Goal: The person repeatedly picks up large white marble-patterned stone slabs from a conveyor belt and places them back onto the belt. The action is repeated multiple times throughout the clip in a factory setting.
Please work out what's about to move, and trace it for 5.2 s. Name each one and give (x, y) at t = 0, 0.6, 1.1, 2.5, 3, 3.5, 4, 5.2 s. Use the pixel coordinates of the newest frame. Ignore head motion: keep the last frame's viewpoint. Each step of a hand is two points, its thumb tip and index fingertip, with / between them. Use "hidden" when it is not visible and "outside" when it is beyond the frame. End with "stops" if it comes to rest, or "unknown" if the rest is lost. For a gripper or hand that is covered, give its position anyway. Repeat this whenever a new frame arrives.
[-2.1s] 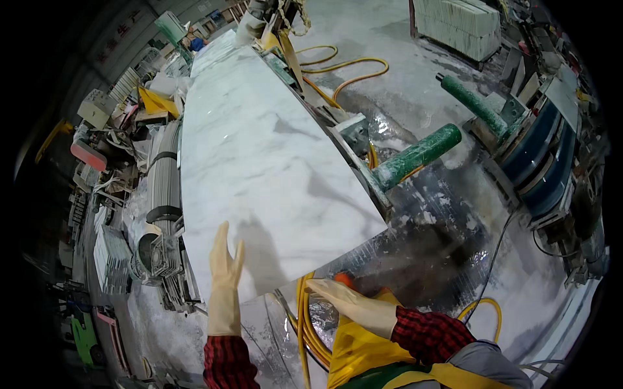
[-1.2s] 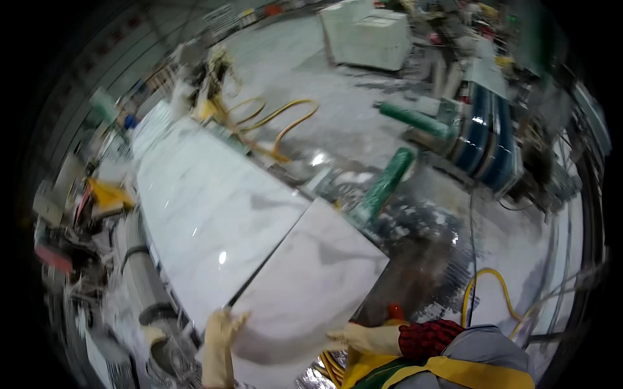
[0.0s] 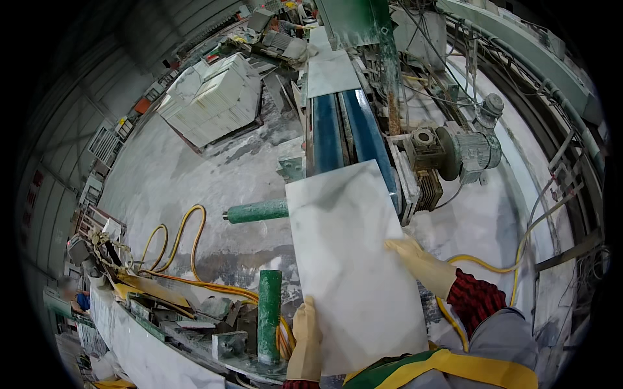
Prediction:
white marble slab: (352, 263) (358, 232) (354, 202) (343, 144) (341, 125) (341, 122) (337, 119) (337, 119)
left hand: (307, 296)/(316, 306) (317, 255)/(318, 263) (321, 287)/(327, 293) (326, 214)/(333, 223) (323, 184)/(330, 191) (322, 176)/(328, 184) (334, 208)/(341, 222) outside
right hand: (385, 242)/(386, 242) (402, 244)/(396, 249) (407, 289)/(407, 277) (400, 201)/(386, 221) (390, 174)/(381, 185) (389, 170)/(381, 179) (367, 204)/(358, 223) (340, 360)/(342, 370)

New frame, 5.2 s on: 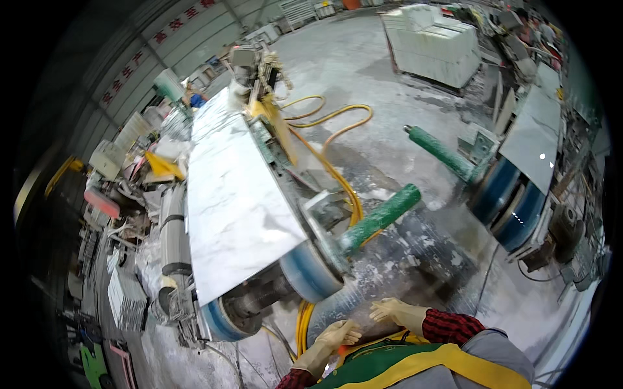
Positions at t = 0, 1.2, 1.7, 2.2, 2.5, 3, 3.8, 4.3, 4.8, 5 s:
white marble slab: (243, 241) (239, 259) (238, 270) (245, 291) (251, 289) (300, 263) (480, 240) (499, 219) (503, 203) (507, 200)
left hand: (352, 320)/(357, 328) (249, 370)/(263, 369) (227, 342)/(236, 341) (233, 278)/(230, 264) (232, 285)/(228, 280) (250, 267)/(247, 265) (422, 230)/(417, 236) (453, 214)/(444, 220) (464, 201)/(458, 208) (468, 197)/(460, 202)
right hand: (378, 301)/(368, 310) (268, 260)/(272, 262) (276, 286)/(278, 288) (300, 319)/(301, 323) (293, 322)/(295, 323) (337, 298)/(342, 297) (497, 254)/(496, 254) (514, 249)/(508, 252) (489, 283)/(484, 280) (495, 271)/(489, 269)

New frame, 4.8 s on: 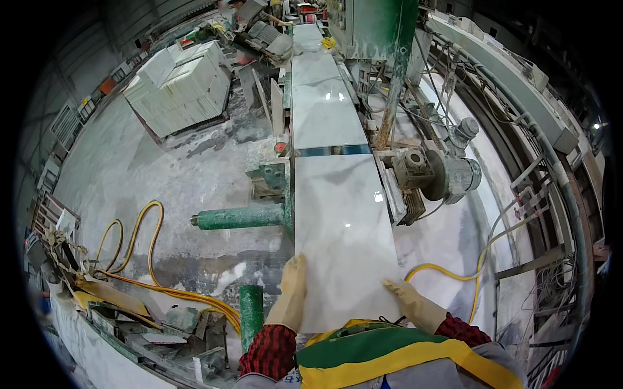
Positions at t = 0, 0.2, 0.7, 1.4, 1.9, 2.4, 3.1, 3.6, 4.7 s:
white marble slab: (345, 238) (343, 231) (340, 220) (338, 218) (338, 215) (338, 208) (337, 203) (339, 205) (337, 193)
left hand: (302, 255)/(300, 258) (301, 246)/(297, 250) (301, 236)/(295, 242) (300, 232)/(294, 238) (300, 233)/(296, 239) (303, 278)/(308, 284) (305, 278)/(314, 282) (308, 273)/(314, 275) outside
right hand: (389, 283)/(381, 282) (385, 273)/(377, 271) (381, 262)/(375, 260) (379, 256)/(373, 258) (380, 254)/(374, 256) (376, 244)/(371, 249) (377, 249)/(385, 229) (345, 267)/(333, 253) (352, 252)/(338, 237)

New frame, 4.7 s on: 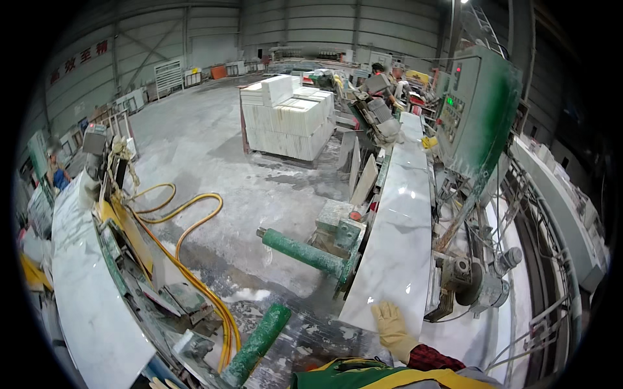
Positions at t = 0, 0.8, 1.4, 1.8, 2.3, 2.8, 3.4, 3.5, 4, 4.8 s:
left hand: (168, 382)/(156, 379) (170, 386)/(158, 380) (170, 386)/(158, 382) outside/(162, 385) outside outside/(164, 384) outside/(180, 386) outside outside outside
right hand: (380, 322)/(375, 305) (367, 326)/(370, 306) (368, 317)/(366, 303) (412, 328)/(413, 315) (400, 378)/(401, 376) (362, 371)/(351, 361) outside outside outside outside

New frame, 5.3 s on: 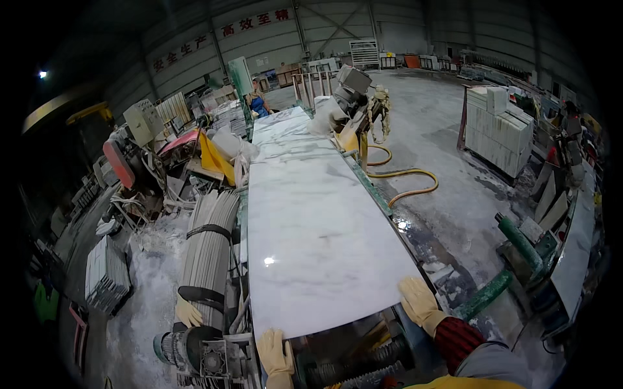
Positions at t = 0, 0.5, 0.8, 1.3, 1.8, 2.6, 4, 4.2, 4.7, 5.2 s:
left hand: (287, 346)/(278, 334) (286, 347)/(277, 335) (284, 347)/(275, 336) (286, 348)/(277, 337) (292, 347)/(282, 336) (292, 349)/(279, 338) (292, 356)/(280, 344) (292, 356)/(280, 344) (291, 358)/(280, 347) (292, 360)/(281, 350)
right hand: (402, 300)/(401, 286) (403, 301)/(402, 287) (402, 302)/(402, 288) (404, 302)/(402, 289) (410, 300)/(408, 284) (416, 299)/(415, 285) (416, 308)/(415, 291) (416, 309)/(415, 292) stops

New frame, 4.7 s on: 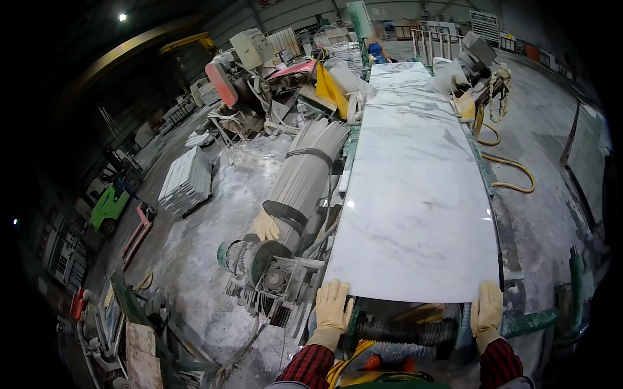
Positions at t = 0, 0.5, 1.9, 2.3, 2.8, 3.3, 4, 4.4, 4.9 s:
left hand: (351, 300)/(347, 285) (350, 302)/(346, 288) (348, 308)/(344, 294) (347, 309)/(343, 296) (342, 308)/(340, 298) (340, 293)/(336, 278) (340, 295)/(336, 281) stops

